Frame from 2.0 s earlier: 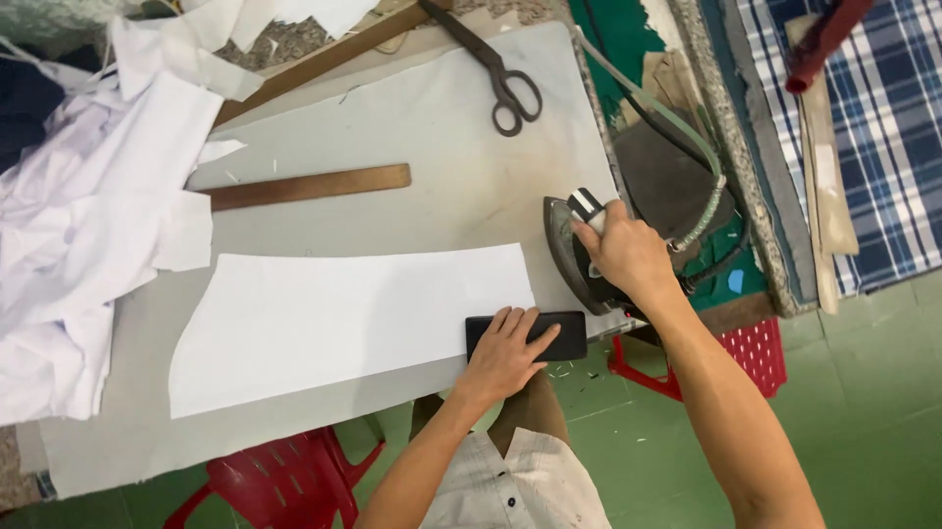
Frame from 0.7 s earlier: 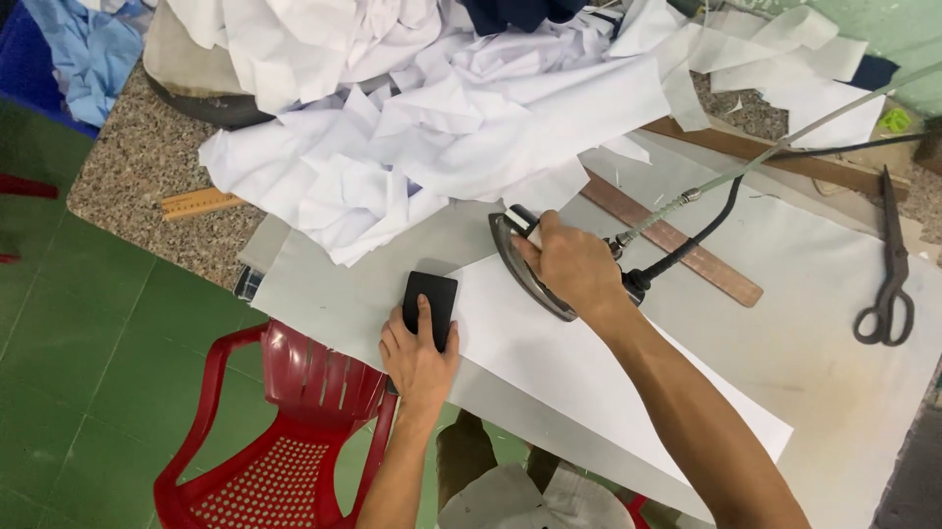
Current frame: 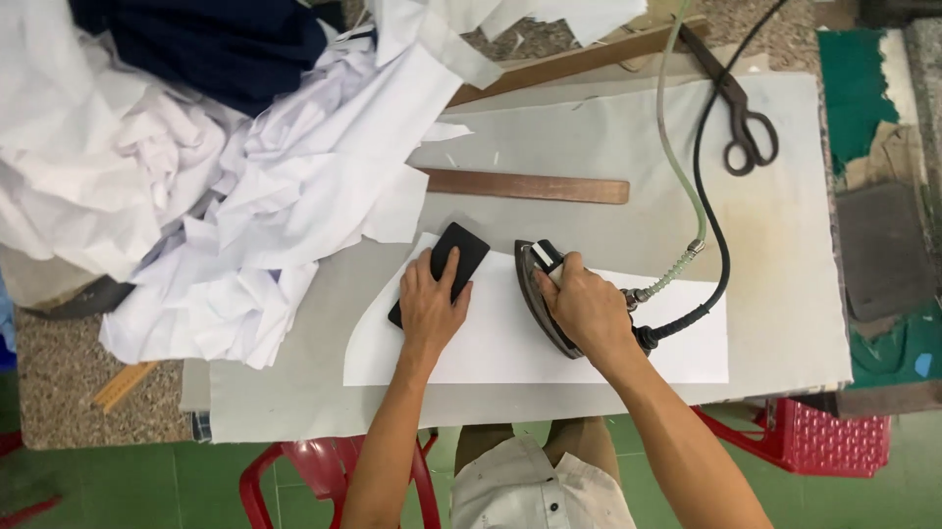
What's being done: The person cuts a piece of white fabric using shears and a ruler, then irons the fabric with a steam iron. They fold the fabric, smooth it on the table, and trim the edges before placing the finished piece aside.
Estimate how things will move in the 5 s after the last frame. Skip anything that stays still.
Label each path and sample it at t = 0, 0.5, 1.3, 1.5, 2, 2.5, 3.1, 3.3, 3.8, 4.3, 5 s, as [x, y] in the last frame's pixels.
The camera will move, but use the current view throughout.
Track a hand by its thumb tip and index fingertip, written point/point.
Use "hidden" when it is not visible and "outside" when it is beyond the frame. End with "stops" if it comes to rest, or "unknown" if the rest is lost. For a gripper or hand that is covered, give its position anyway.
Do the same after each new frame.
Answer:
steam iron: [551, 297] [612, 297] [677, 304] [723, 305] [855, 302] [898, 254] [897, 238] stops
black rectangular weight block: [439, 275] [446, 275] [446, 278] [451, 278] [593, 313] [731, 316] [667, 222] [648, 201] [650, 179] stops
large dark tailor's shears: [730, 94] [730, 94] [730, 94] [730, 94] [730, 94] [730, 94] [730, 94] [730, 94] [728, 91] [836, 263] [731, 281]
left hand: [468, 282]/[456, 250] [470, 280]/[461, 247] [471, 281]/[461, 247] [474, 283]/[464, 248] [609, 329]/[612, 293] [748, 327]/[759, 294] [667, 246]/[700, 202] [649, 224]/[678, 184] [686, 307]/[629, 288] [749, 310]/[692, 311] [714, 313]/[703, 305]
right hand: [538, 276]/[568, 286] [605, 276]/[630, 288] [676, 286]/[703, 289] [721, 286]/[745, 290] [852, 289]/[868, 284] [910, 215]/[933, 222] [920, 288]/outside [841, 229]/[847, 204] [752, 145]/[753, 115] [894, 273]/[869, 273] [784, 282]/[763, 301]

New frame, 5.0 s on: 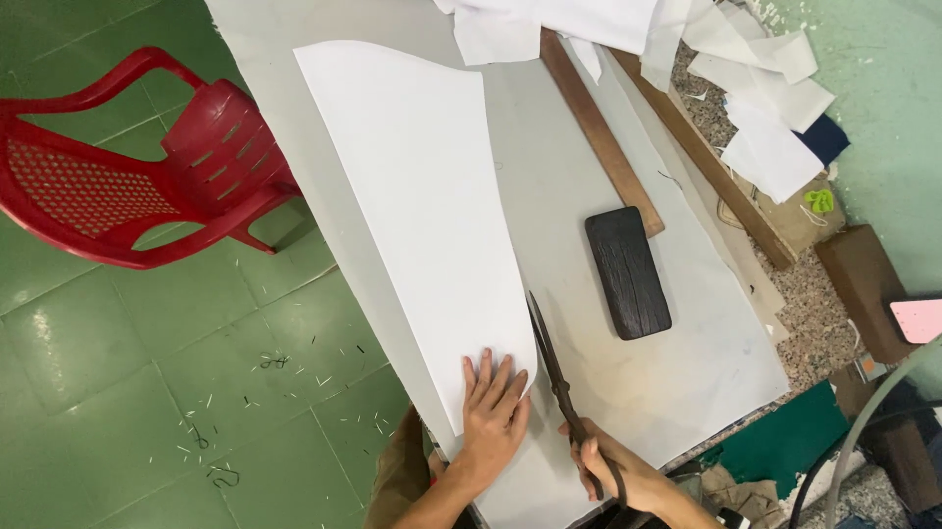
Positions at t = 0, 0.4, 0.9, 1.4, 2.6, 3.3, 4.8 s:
large dark tailor's shears: [562, 391] [546, 363] [544, 362] [534, 339] [523, 291] [520, 283] [501, 238]
left hand: [522, 390]/[525, 375] [522, 391]/[526, 373] [521, 391]/[525, 374] [522, 393]/[523, 374] [513, 391]/[514, 379] [505, 391]/[507, 384] [495, 392]/[497, 381]
right hand: [586, 434]/[554, 439] [551, 411]/[542, 411] [550, 412]/[538, 411] [535, 384]/[532, 385] [523, 326]/[523, 352] [524, 316]/[524, 347] [498, 267]/[503, 304]

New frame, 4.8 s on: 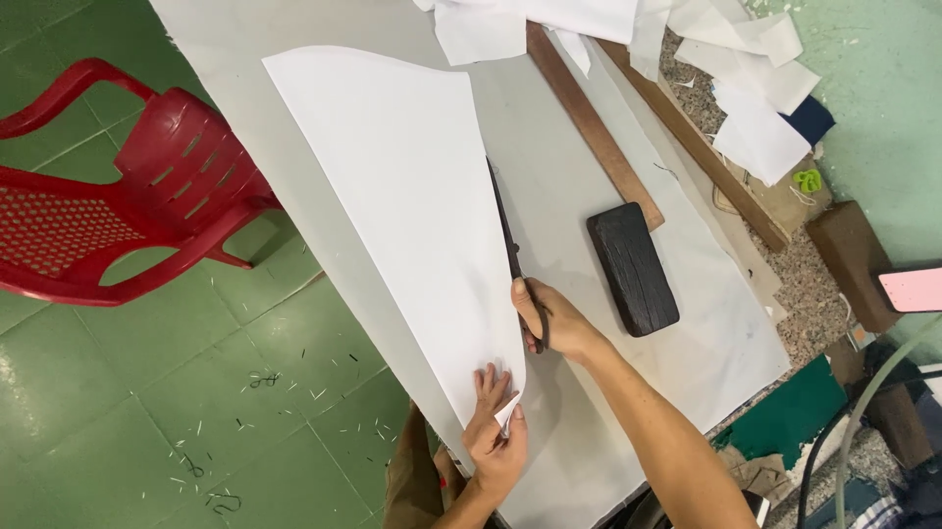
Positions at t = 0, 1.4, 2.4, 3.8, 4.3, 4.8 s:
large dark tailor's shears: [514, 253] [502, 214] [593, 285] [595, 258] [576, 97] [567, 83]
left hand: [516, 405]/[517, 394] [520, 411]/[520, 413] [299, 178]/[301, 160] [290, 54]/[254, 11] [300, 56]/[255, 3] [304, 63]/[255, 3]
right hand: [511, 280]/[516, 316] [500, 234]/[505, 271] [593, 342]/[608, 302] [595, 315]/[616, 281] [620, 111]/[605, 109] [611, 95]/[591, 100]

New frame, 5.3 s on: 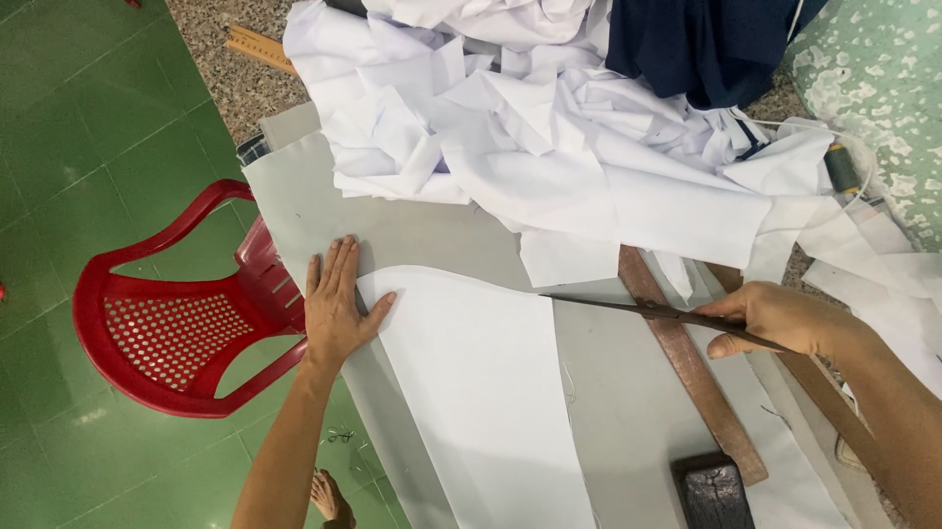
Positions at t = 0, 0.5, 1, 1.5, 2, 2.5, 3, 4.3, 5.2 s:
white sleeve-shaped fabric piece: [492, 406] [492, 406] [492, 406] [492, 406] [492, 406] [492, 406] [492, 406] [180, 270] [218, 320]
large dark tailor's shears: [652, 310] [644, 308] [639, 310] [635, 318] [640, 320] [635, 319] [679, 362] [695, 391] [695, 391]
left hand: [394, 295]/[356, 245] [393, 296]/[351, 247] [392, 294]/[351, 246] [392, 294]/[350, 246] [392, 294]/[350, 246] [392, 295]/[350, 246] [391, 289]/[353, 244] outside [125, 411]/[128, 392]
right hand: [711, 356]/[686, 322] [697, 345]/[675, 320] [687, 351]/[668, 320] [676, 365]/[663, 334] [682, 358]/[667, 339] [676, 365]/[660, 334] [675, 434]/[687, 394] [261, 294]/[230, 268] [279, 383]/[287, 363]

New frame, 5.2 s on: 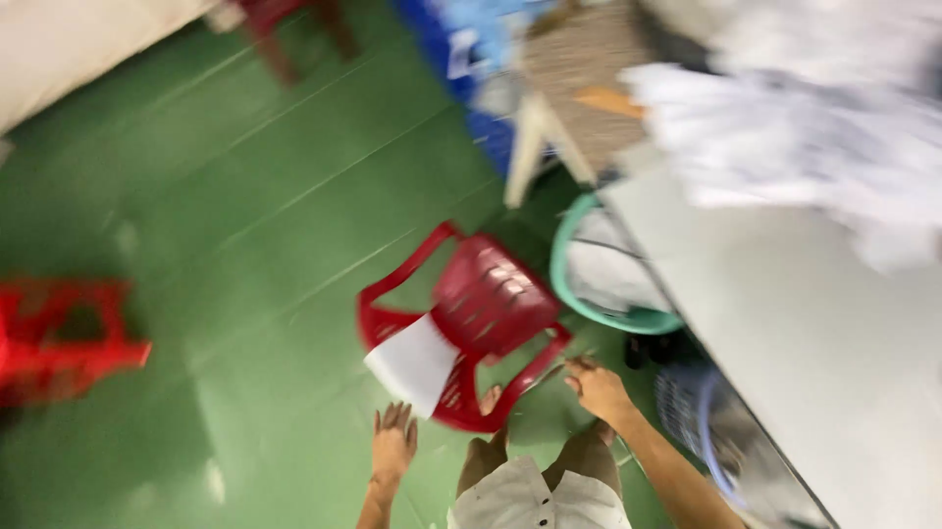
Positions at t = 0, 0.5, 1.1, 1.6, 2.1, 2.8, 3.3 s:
small white fabric scrap: hidden [920, 237] [906, 234] [910, 309] outside outside [915, 201]
long folded white fabric scrap: [925, 187] [925, 187] [925, 187] [925, 187] [933, 193] [885, 316] outside
crumpled white fabric scrap: [721, 140] [721, 140] [721, 140] [721, 140] [721, 140] [735, 134] [722, 120]
left hand: [420, 417]/[416, 400] [786, 339]/[799, 306] [839, 241]/[865, 203] [913, 397]/[917, 395] [863, 213]/[860, 202] [767, 180]/[755, 170] [747, 93]/[729, 114]
right hand: [570, 378]/[566, 362] outside [923, 357]/outside [933, 369]/[909, 368] outside [892, 334]/[936, 355] outside

